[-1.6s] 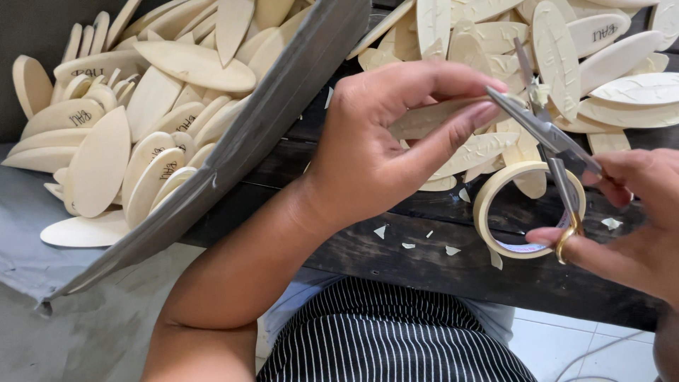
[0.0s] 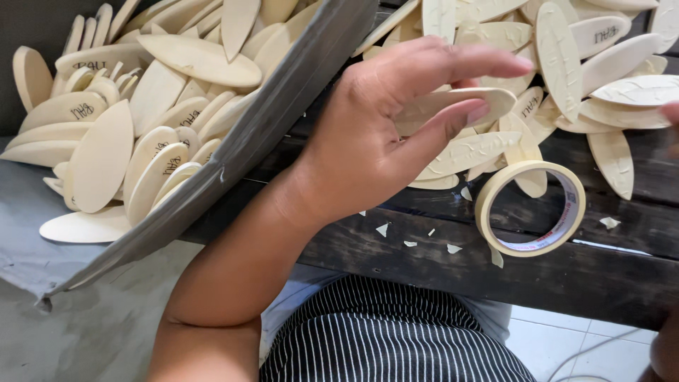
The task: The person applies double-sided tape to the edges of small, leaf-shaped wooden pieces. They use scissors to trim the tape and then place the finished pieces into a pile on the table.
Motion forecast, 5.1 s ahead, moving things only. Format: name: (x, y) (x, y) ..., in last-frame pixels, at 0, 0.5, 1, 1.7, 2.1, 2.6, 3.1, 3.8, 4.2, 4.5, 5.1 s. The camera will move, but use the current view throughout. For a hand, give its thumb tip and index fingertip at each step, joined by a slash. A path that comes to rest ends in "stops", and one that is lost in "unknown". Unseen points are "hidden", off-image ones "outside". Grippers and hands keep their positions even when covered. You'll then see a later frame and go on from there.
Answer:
roll of cream tape: (529, 208) (529, 208) (529, 208) (529, 208) (529, 208) (537, 191) (646, 113) outside outside outside outside
leaf-shaped wooden piece: (454, 109) (466, 127) (462, 111) (475, 133) stops
leaf-shaped wooden piece: hidden hidden hidden (363, 184) (356, 177) (380, 242) (538, 175) (511, 201) (506, 184) (517, 173) (570, 152)
left hand: (485, 105)/(516, 67) (498, 115)/(527, 80) (489, 102)/(510, 40) (401, 145)/(403, 144) (347, 192)/(348, 150) (365, 210)/(382, 204) (593, 178)/(572, 177) (564, 211)/(540, 214) (562, 192)/(543, 197) (529, 160)/(568, 152) (524, 148)/(542, 115)

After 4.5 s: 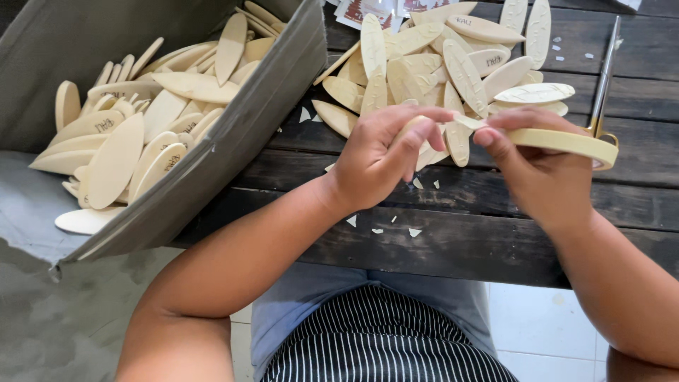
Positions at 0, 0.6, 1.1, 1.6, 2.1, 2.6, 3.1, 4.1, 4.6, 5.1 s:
roll of cream tape: (557, 146) (568, 147) (550, 154) (550, 170) (550, 174) (550, 176) (549, 179) (548, 177) (546, 179) (559, 174)
leaf-shaped wooden piece: (414, 129) (458, 122) (456, 134) (464, 139) (462, 142) (463, 144) (464, 145) (466, 144) (456, 147) (462, 123)
left hand: (423, 123)/(454, 120) (431, 126)/(442, 106) (441, 138)/(462, 129) (441, 145)/(464, 130) (445, 146)/(467, 133) (447, 148)/(467, 134) (446, 150)/(467, 135) (446, 153)/(467, 135) (449, 150)/(461, 143) (440, 136)/(449, 121)
right hand: (480, 133)/(488, 126) (478, 131)/(482, 138) (461, 148)/(467, 143) (464, 155)/(475, 152) (466, 156)/(478, 153) (466, 158)/(478, 153) (466, 160)/(480, 154) (465, 157)/(480, 155) (461, 160)/(472, 157) (490, 128)/(491, 122)

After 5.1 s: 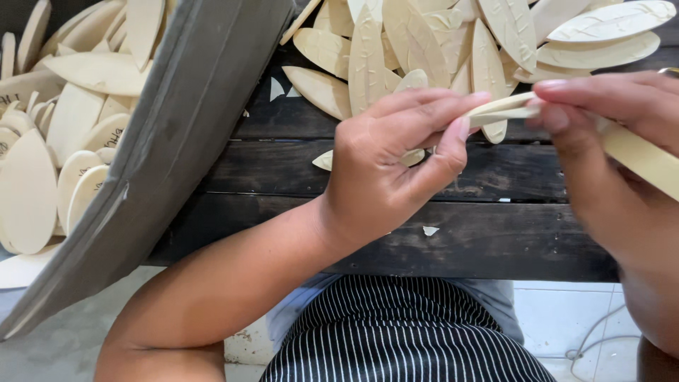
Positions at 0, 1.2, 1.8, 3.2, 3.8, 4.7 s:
roll of cream tape: (642, 159) (633, 173) (632, 183) (644, 192) (643, 184) (649, 164)
leaf-shaped wooden piece: (504, 104) (515, 118) (512, 98) (544, 107) (547, 100) (532, 106)
left hand: (467, 127)/(482, 102) (478, 150)/(498, 125) (464, 125)/(476, 114) (483, 151)/(493, 136) (476, 147)/(486, 134) (475, 140)/(471, 146)
right hand: (543, 99)/(545, 88) (509, 121)/(545, 131) (518, 120)/(549, 105) (517, 132)/(570, 134) (507, 116)/(590, 104) (543, 128)/(569, 119)

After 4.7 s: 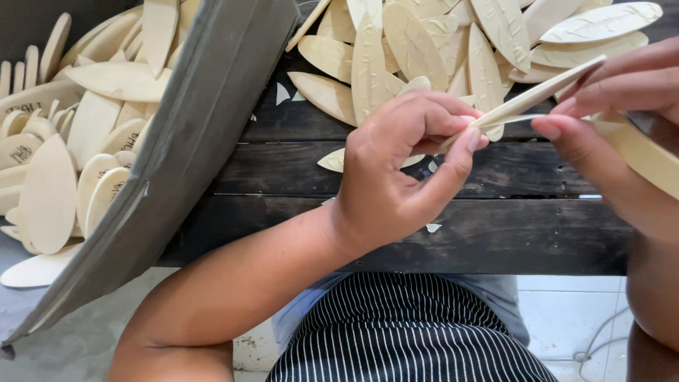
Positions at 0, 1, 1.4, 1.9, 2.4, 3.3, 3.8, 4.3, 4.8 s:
roll of cream tape: (642, 154) (652, 157) (642, 189) (637, 193) (640, 186) (625, 199) (637, 188) (638, 165) (634, 159)
leaf-shaped wooden piece: (527, 101) (555, 105) (503, 133) (506, 102) (518, 110) (519, 103) (525, 103) stops
left hand: (473, 133)/(470, 140) (484, 152)/(484, 147) (482, 150)/(513, 121) (472, 133)/(485, 103) (479, 143)/(495, 112) (473, 139)/(491, 100) (475, 140)/(492, 101) (479, 139)/(494, 103) (491, 148)/(502, 112)
right hand: (539, 123)/(563, 114) (565, 105)/(601, 97) (517, 123)/(552, 119) (503, 129)/(536, 113) (523, 120)/(557, 106) (496, 139)/(540, 142) (517, 146)/(542, 148) (527, 120)/(580, 119) (530, 104)/(574, 126)

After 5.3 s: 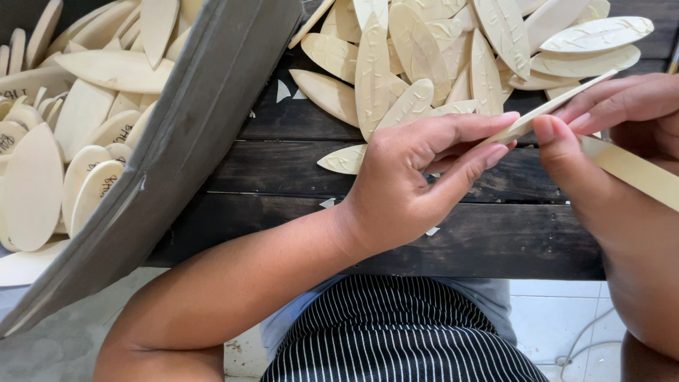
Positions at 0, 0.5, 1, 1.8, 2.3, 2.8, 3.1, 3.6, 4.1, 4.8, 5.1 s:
roll of cream tape: (637, 170) (640, 171) (631, 176) (640, 150) (630, 178) (626, 191) (635, 174) (643, 185) (641, 186) (648, 164) (635, 182)
leaf-shaped wooden piece: (534, 115) (522, 126) (502, 141) (520, 134) (503, 150) (498, 158) (502, 140) (507, 129) (508, 131) (505, 129) (481, 143)
left hand: (499, 154)/(510, 120) (490, 153)/(501, 127) (490, 155)/(489, 141) (471, 137)/(517, 94) (481, 141)/(512, 114) (491, 155)/(518, 143) (490, 154)/(512, 132) (487, 152)/(501, 120) (492, 153)/(507, 124) (480, 147)/(500, 117) (484, 146)/(476, 150)
right hand: (532, 115)/(575, 133) (522, 118)/(581, 73) (514, 125)/(541, 109) (544, 106)/(572, 94) (520, 132)/(549, 111) (507, 147)/(530, 131) (533, 163)/(574, 98) (534, 128)/(554, 127) (538, 124)/(559, 122) (527, 109)/(600, 58) (505, 129)/(531, 118)

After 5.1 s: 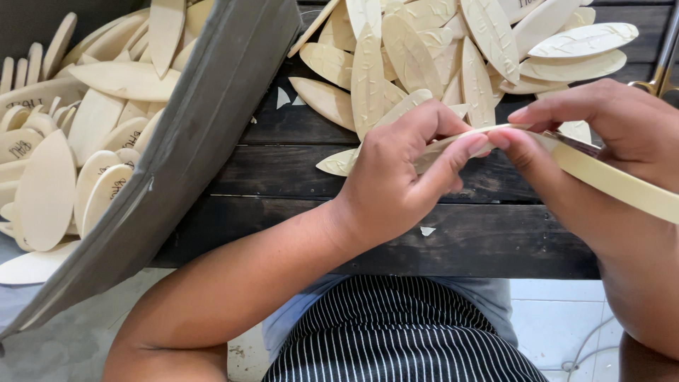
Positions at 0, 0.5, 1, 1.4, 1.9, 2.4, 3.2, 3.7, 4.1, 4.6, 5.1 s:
roll of cream tape: (621, 178) (620, 178) (640, 170) (641, 170) (641, 171) (633, 182) (631, 189) (631, 186) (629, 190) (628, 200) (628, 197)
leaf-shaped wooden piece: (472, 143) (474, 142) (477, 129) (478, 136) (478, 137) (473, 144) (473, 142) (478, 147) (471, 147) (465, 157) (465, 157)
left hand: (474, 145)/(467, 150) (478, 145)/(490, 152) (467, 144)/(478, 132) (469, 152)/(482, 133) (470, 153)/(487, 132) (478, 152)/(509, 133) (476, 152)/(499, 134) (482, 158)/(503, 137) (485, 155)/(504, 142) (485, 158)/(495, 151) (486, 160)/(495, 154)
right hand: (496, 130)/(520, 119) (500, 146)/(523, 119) (523, 124)/(555, 131) (534, 119)/(569, 129) (534, 119)/(571, 127) (519, 133)/(560, 138) (519, 147)/(557, 146) (524, 139)/(568, 146) (517, 143)/(556, 148) (506, 161)/(539, 157) (512, 158)/(545, 154)

